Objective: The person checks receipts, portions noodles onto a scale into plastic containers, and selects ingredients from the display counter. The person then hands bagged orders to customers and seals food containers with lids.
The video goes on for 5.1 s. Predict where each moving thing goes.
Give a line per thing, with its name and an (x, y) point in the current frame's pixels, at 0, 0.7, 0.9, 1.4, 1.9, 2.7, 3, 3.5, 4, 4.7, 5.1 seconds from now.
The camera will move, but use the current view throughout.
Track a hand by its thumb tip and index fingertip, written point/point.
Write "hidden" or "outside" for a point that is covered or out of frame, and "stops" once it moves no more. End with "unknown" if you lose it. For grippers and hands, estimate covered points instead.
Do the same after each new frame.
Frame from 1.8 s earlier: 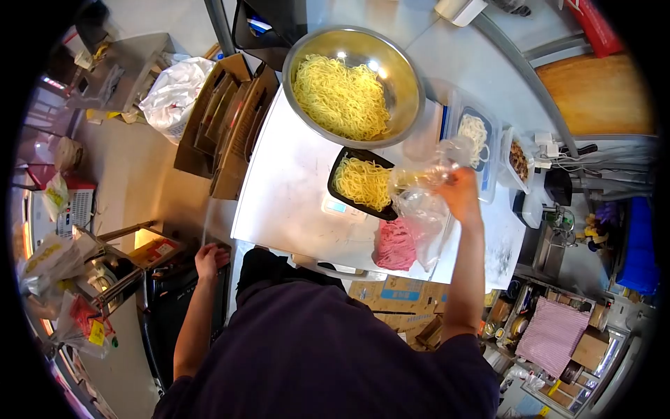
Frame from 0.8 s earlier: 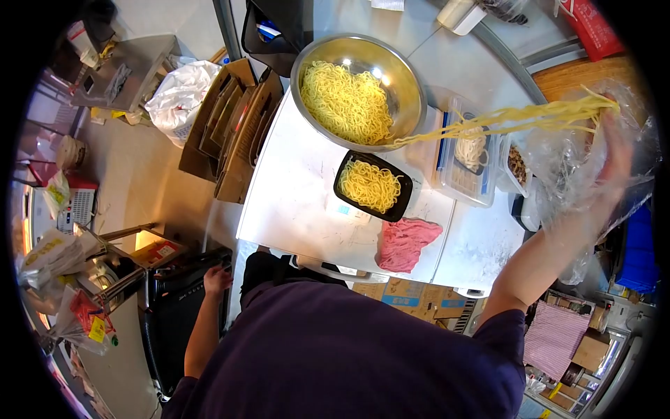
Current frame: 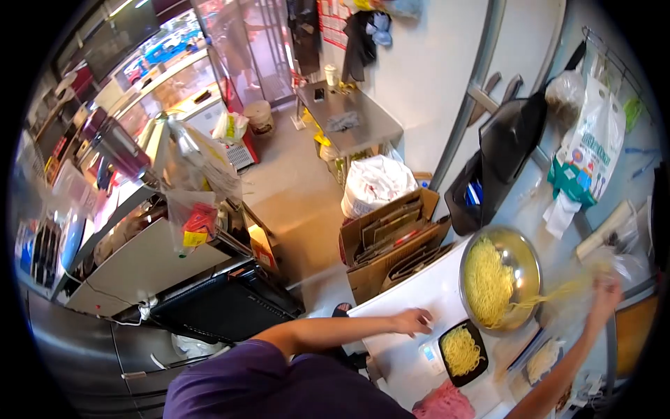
black container of noodles: (462, 352) (424, 319) (362, 247) (280, 150) (256, 116) (175, 194) hidden hidden hidden hidden (171, 203)
clear plastic bag: (591, 288) (497, 285) (469, 259) hidden hidden hidden hidden hidden hidden hidden hidden
filled white bag with yellow logo: hidden hidden hidden hidden hidden hidden hidden hidden (260, 42) (257, 36) (242, 37)
left hand: (430, 333)/(431, 321) (393, 308)/(396, 307) (326, 248)/(322, 244) (259, 170)/(254, 170) (247, 121)/(246, 121) (183, 182)/(181, 186) (188, 159)/(188, 169) (247, 56)/(248, 57) (258, 45)/(251, 48) (259, 50)/(263, 55) (244, 53)/(246, 56)
right hand: (601, 280)/(607, 269) (507, 321)/(512, 318) (434, 249)/(438, 243) (311, 135)/(307, 143) (289, 97)/(289, 106) (250, 71)/(252, 73) (248, 59)/(249, 60) (260, 47)/(264, 44) (262, 42)/(260, 41) (261, 34)/(260, 34) (247, 30)/(247, 32)

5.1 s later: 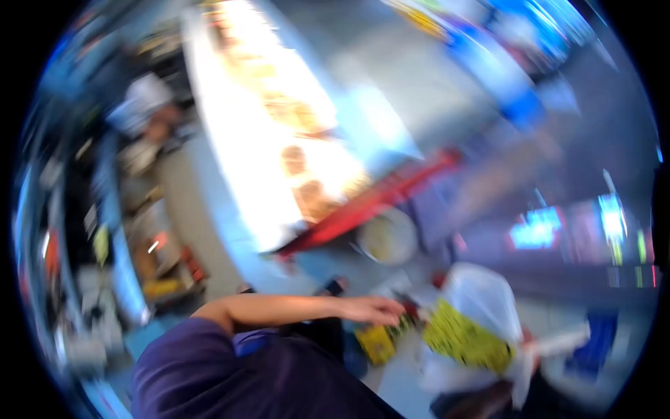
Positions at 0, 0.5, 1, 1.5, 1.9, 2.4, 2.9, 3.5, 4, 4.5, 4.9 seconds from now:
filled white bag with yellow logo: (471, 330) (100, 253) (69, 218) (67, 214) (68, 219) (67, 234) (96, 294) (89, 300) (89, 300) (89, 300) (110, 291)
white plastic bag with yellow logo: hidden hidden (70, 358) (71, 358) (69, 360) (84, 361) (114, 352) (94, 334) (101, 335) (102, 331) (123, 337)
left hand: (394, 320)/(402, 310) (66, 352)/(62, 359) (72, 361)/(72, 362) (73, 357)/(75, 360) (75, 366)/(75, 368) (93, 362)/(91, 361) (115, 365)/(113, 364) (94, 339)/(92, 338) (104, 342)/(105, 339) (104, 343)/(109, 343) (122, 347)/(124, 344)
right hand: (509, 340)/(508, 327) (86, 212)/(94, 201) (56, 181)/(61, 179) (56, 187)/(59, 184) (55, 188)/(59, 187) (59, 217)/(61, 219) (84, 277)/(86, 279) (89, 323)/(95, 324) (100, 338)/(101, 335) (91, 310)/(90, 309) (106, 288)/(99, 277)

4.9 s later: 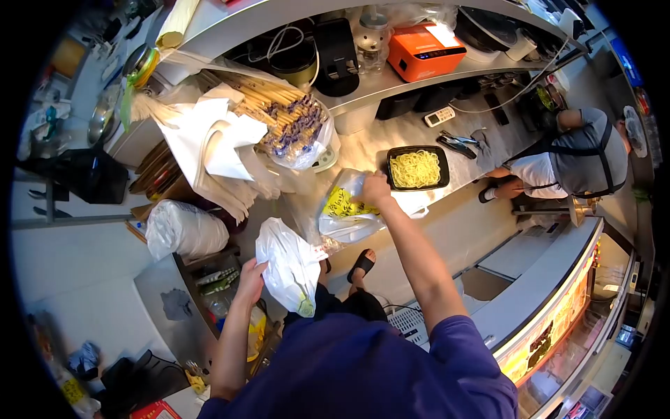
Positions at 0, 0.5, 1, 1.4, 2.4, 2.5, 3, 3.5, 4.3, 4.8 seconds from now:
filled white bag with yellow logo: (351, 207) (362, 241) (339, 246) (310, 229) (359, 242) (366, 242) hidden hidden hidden hidden
white plastic bag with yellow logo: (288, 265) (298, 253) (303, 222) (349, 247) (367, 238) (373, 242) (470, 345) outside outside outside
left hand: (268, 262)/(272, 253) (274, 238)/(281, 234) (306, 236)/(322, 232) (286, 232)/(306, 227) (315, 231)/(314, 221) (305, 231)/(309, 221) (426, 363)/(472, 325) outside outside outside
right hand: (356, 197)/(371, 175) (382, 237)/(384, 228) (399, 239)/(396, 229) (360, 235)/(362, 223) (420, 218)/(413, 223) (440, 220)/(435, 225) (476, 368)/(470, 338) outside outside outside

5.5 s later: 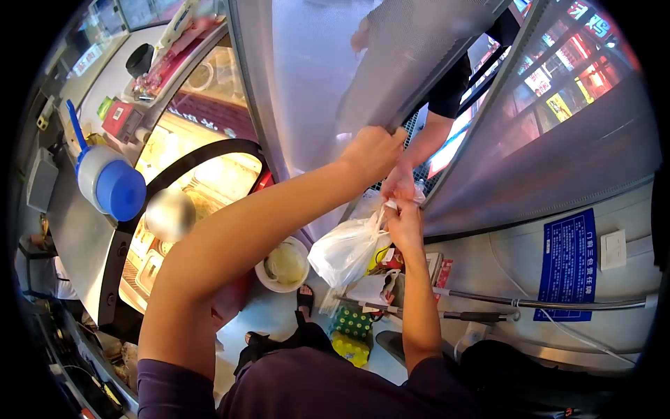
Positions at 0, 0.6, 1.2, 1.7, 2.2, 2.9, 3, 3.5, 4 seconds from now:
black container of noodles: (114, 396) (114, 396) (114, 396) (114, 396) (112, 392) outside outside outside outside
white plastic bag with yellow logo: (351, 250) (381, 245) hidden hidden hidden hidden hidden hidden hidden
gray wiping cloth: (87, 351) (87, 351) (87, 351) (87, 351) (85, 349) (133, 402) (143, 410) (116, 376) (105, 372)
left hand: (385, 160)/(386, 152) (277, 149)/(274, 145) (167, 398)/(168, 392) outside (118, 406)/(120, 406) outside outside outside outside
right hand: (389, 206)/(387, 208) (402, 203)/(405, 204) (244, 352)/(244, 342) (129, 382)/(128, 377) (80, 358)/(77, 359) (127, 414)/(125, 415) outside (109, 387)/(110, 389) (93, 377)/(94, 381)

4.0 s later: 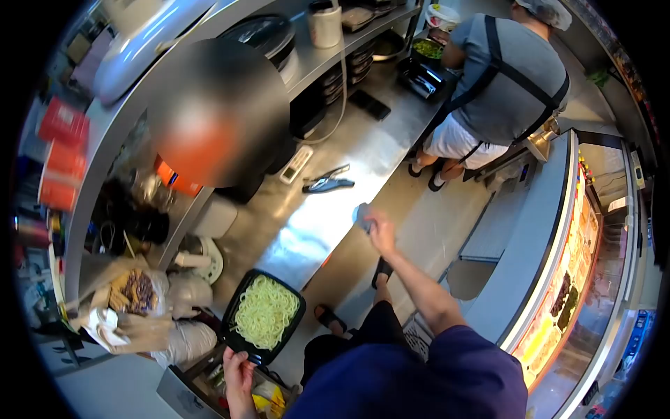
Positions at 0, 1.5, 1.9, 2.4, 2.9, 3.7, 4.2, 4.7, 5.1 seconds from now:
black container of noodles: (264, 314) (641, 217) stops
short paper receipt: hidden hidden (621, 215) (609, 219) (610, 211) (623, 205) (618, 178) (623, 189) (622, 191)
paper receipt with barcode: hidden hidden (622, 196) (622, 196) (622, 196) (622, 196) (622, 196) (606, 209) (598, 232)
left hand: (245, 354)/(240, 336) (644, 206)/(639, 203) (618, 194)/(617, 196) (616, 212)/(616, 220) (615, 214)/(615, 222) (622, 202)/(621, 208) (618, 177)/(617, 182) (622, 186)/(620, 188) (622, 180)/(618, 190)
right hand: (373, 226)/(364, 219) (600, 246)/(603, 247) (621, 211)/(620, 218) (609, 226)/(609, 227) (611, 223)/(613, 225) (608, 218)/(609, 221) (622, 194)/(625, 198) (610, 210)/(607, 208) (600, 231)/(597, 230)

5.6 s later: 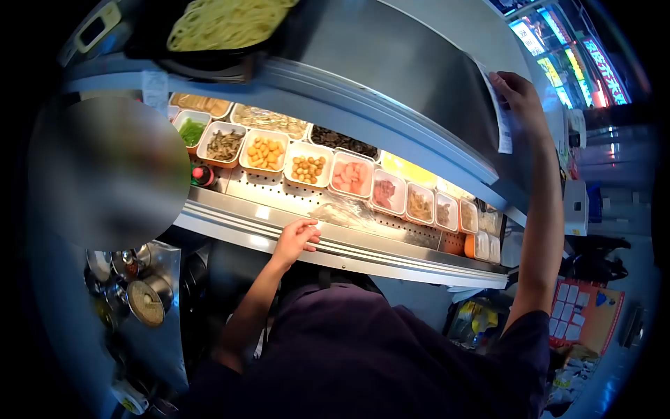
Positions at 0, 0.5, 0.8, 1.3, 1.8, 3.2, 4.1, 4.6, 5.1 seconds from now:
handful of black wood ear mushrooms: hidden hidden hidden hidden hidden hidden (341, 117) (342, 122) (302, 104)
left hand: (313, 228)/(317, 224) (364, 224)/(358, 221) (394, 230)/(385, 224) (372, 222)/(367, 222) (384, 224)/(382, 224) (360, 207)/(359, 206) (305, 229)/(303, 225) (305, 230)/(305, 227) (244, 219)/(258, 204)
right hand: (494, 78)/(498, 77) (362, 216)/(362, 221) (391, 216)/(385, 220) (371, 218)/(371, 218) (377, 224)/(369, 217) (342, 147)/(331, 142) (338, 122)/(337, 116) (343, 122)/(341, 119) (331, 104)/(276, 96)

